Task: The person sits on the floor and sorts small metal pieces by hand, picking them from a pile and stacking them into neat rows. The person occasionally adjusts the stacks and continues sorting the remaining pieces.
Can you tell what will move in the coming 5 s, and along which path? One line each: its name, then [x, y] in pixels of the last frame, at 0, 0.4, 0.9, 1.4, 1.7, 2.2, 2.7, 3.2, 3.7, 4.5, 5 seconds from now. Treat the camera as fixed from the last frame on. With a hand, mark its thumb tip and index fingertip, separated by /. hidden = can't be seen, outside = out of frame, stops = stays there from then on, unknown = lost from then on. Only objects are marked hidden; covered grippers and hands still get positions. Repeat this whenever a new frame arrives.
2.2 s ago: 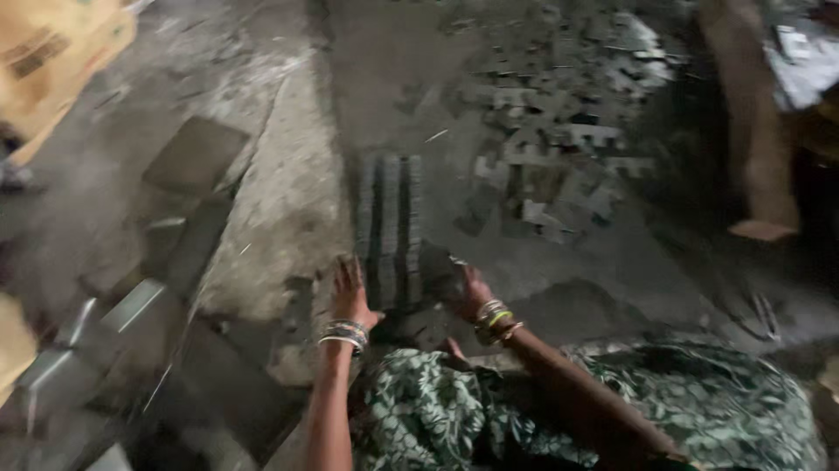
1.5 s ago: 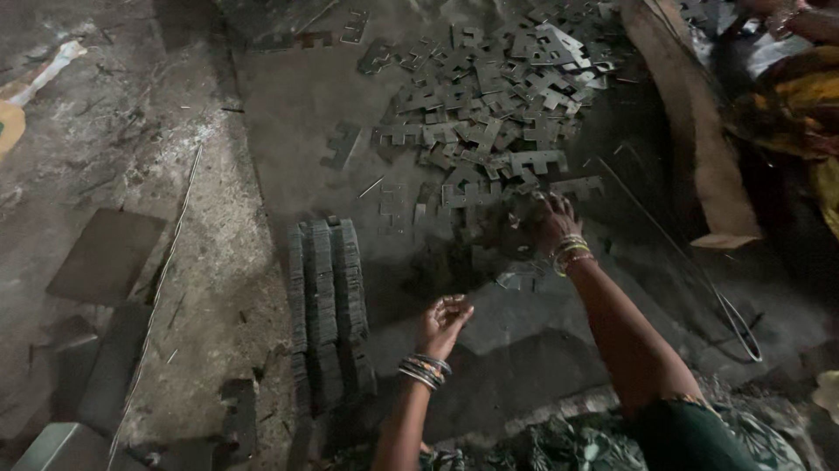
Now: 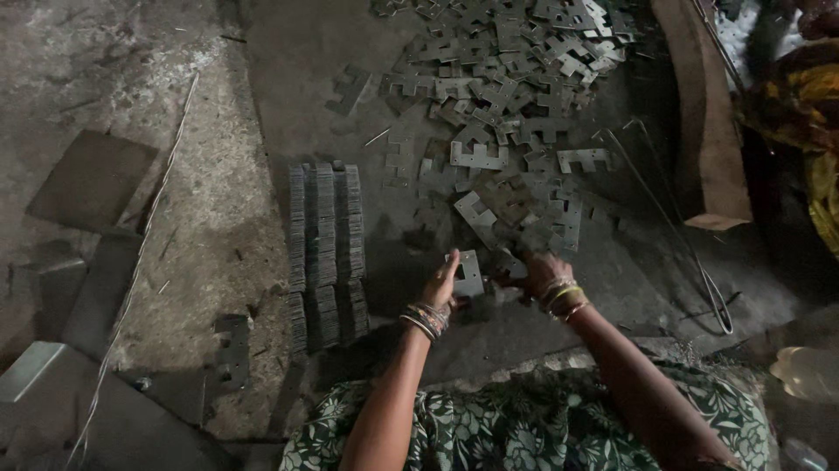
bunch of E-shaped metal plates: [467, 273] [451, 283] [442, 270] [452, 282] [443, 275] [439, 266] [449, 281] [459, 270] [458, 272] [461, 269] [465, 271]
left hand: [456, 256]/[459, 262] [445, 246]/[443, 238] [448, 247]/[448, 248] [464, 262]/[449, 253] [457, 257]/[441, 253] [454, 257]/[443, 249] [455, 258]/[457, 245] [453, 254]/[455, 236] [454, 258]/[463, 239] [448, 253]/[458, 253] [442, 249]/[459, 250]
right hand: [506, 281]/[520, 259] [494, 263]/[497, 246] [477, 243]/[485, 217] [495, 204]/[493, 170] [489, 217]/[489, 190] [506, 202]/[511, 196] [515, 197]/[530, 195] [509, 239]/[519, 204] [509, 223]/[521, 216] [544, 246]/[525, 234] [545, 261]/[534, 246]

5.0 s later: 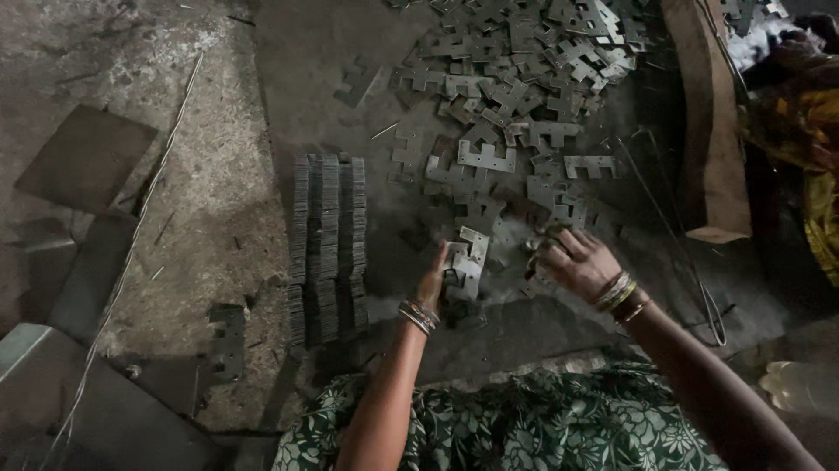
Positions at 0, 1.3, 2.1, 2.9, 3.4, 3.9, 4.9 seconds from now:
bunch of E-shaped metal plates: [465, 270] [461, 275] [462, 267] [458, 270] [456, 275] [452, 271] [444, 268]
left hand: [443, 246]/[460, 248] [454, 257]/[456, 235] [438, 243]/[451, 241] [424, 242]/[464, 251] [435, 241]/[465, 251] [436, 241]/[458, 245] [428, 240]/[443, 244]
right hand: [547, 263]/[538, 247] [522, 200]/[507, 177] [516, 243]/[514, 235] [526, 270]/[530, 263] [539, 310]/[542, 279] [553, 317]/[554, 282] [539, 322]/[550, 298]

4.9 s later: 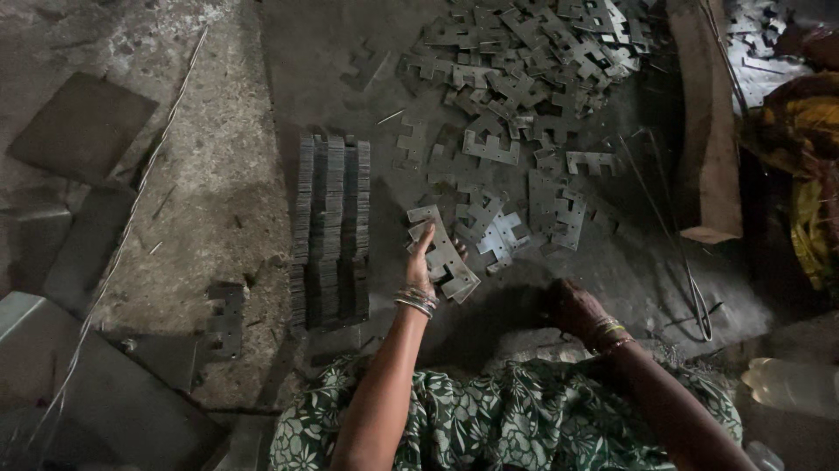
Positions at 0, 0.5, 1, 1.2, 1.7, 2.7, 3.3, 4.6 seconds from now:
bunch of E-shaped metal plates: [443, 255] [441, 254] [443, 255] [443, 253] [420, 244] [440, 251] [451, 257] [449, 254]
left hand: [429, 227]/[443, 232] [415, 227]/[417, 222] [430, 228]/[439, 225] [428, 221]/[444, 225] [400, 219]/[406, 214] [436, 227]/[442, 221] [442, 227]/[457, 231] [439, 224]/[450, 222]
right hand: [532, 312]/[544, 289] [537, 307]/[547, 278] [513, 267]/[514, 245] [467, 213]/[476, 194] [457, 264]/[435, 224] [507, 237]/[519, 230] [511, 283]/[534, 268] [511, 247]/[520, 234]

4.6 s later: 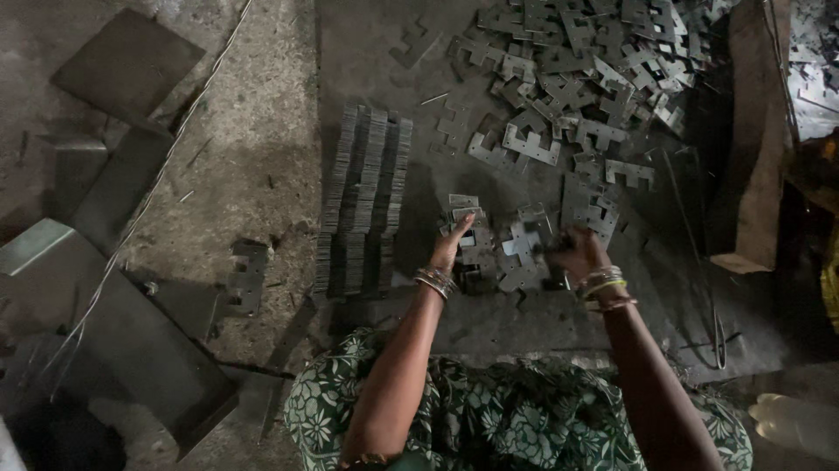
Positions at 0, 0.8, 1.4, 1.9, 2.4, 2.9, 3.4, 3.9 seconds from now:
left hand: [469, 213]/[478, 214] [457, 212]/[475, 215] [468, 223]/[479, 221] [450, 204]/[471, 207] [454, 208]/[467, 208] [450, 206]/[467, 208] [434, 202]/[463, 208] [482, 229]/[476, 217]
right hand: [538, 247]/[548, 235] [529, 254]/[536, 240] [532, 234]/[541, 226] [525, 222]/[538, 206] [496, 248]/[514, 229] [522, 216]/[529, 205] [516, 241]/[522, 224] [545, 307]/[547, 278]

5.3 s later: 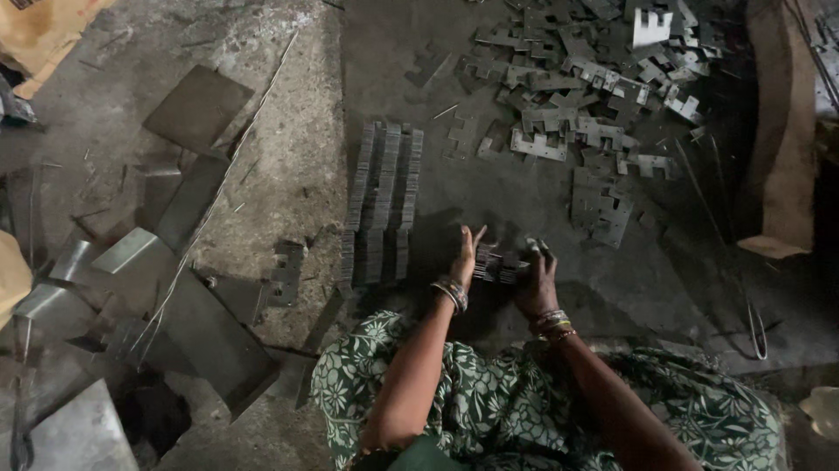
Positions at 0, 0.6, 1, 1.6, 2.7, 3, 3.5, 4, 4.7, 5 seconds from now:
bunch of E-shaped metal plates: [499, 266] [497, 265] [497, 263] [510, 259] [442, 256] [373, 292] [383, 291] [381, 291] [376, 285] [375, 287]
left hand: [464, 223]/[488, 218] [453, 237]/[433, 231] [368, 294]/[334, 238] [379, 295]/[350, 231] [340, 275]/[346, 228] [346, 281]/[337, 264] [348, 272]/[348, 259] [364, 274]/[343, 266] [358, 264]/[344, 261] [360, 271]/[345, 257]
right hand: [521, 273]/[528, 236] [516, 285]/[509, 248] [510, 280]/[508, 246] [524, 281]/[527, 248] [440, 273]/[446, 252] [386, 308]/[385, 268] [390, 301]/[408, 265] [388, 322]/[394, 271] [382, 314]/[386, 267] [385, 318]/[382, 272]

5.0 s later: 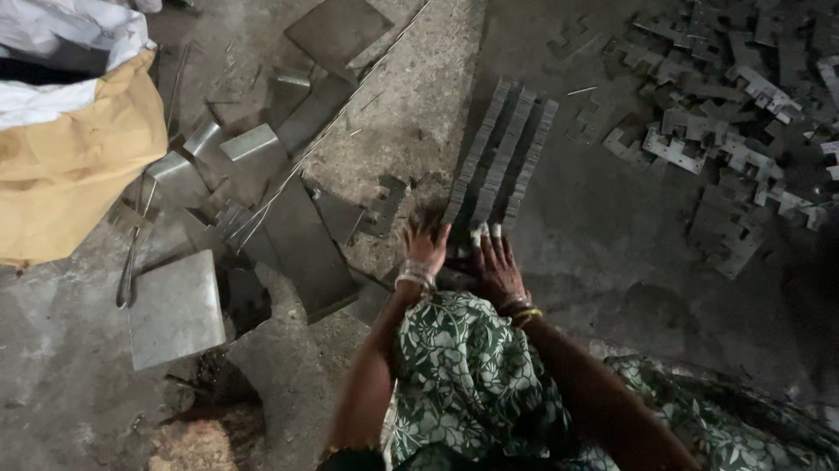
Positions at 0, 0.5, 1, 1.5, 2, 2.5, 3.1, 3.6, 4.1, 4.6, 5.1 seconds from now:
dark flat metal plate: [467, 272] [467, 272] [467, 272] [467, 272] [467, 272] [467, 272] [467, 272] [464, 273] [450, 263] hidden hidden
left hand: [452, 225]/[437, 210] [454, 236]/[441, 211] [446, 223]/[449, 211] [455, 217]/[441, 204] [454, 225]/[444, 200] [446, 223]/[445, 216] [481, 211]/[477, 208] [428, 263]/[437, 241] [421, 245]/[421, 229] [596, 229]/[605, 217] [567, 235]/[564, 231]
right hand: [462, 278]/[474, 233] [466, 270]/[474, 231] [468, 274]/[497, 223] [462, 273]/[513, 235] [475, 263]/[502, 226] [500, 275]/[537, 232] [499, 242]/[499, 221] [492, 290]/[492, 272] [455, 293]/[448, 256] [789, 329]/[806, 321] outside

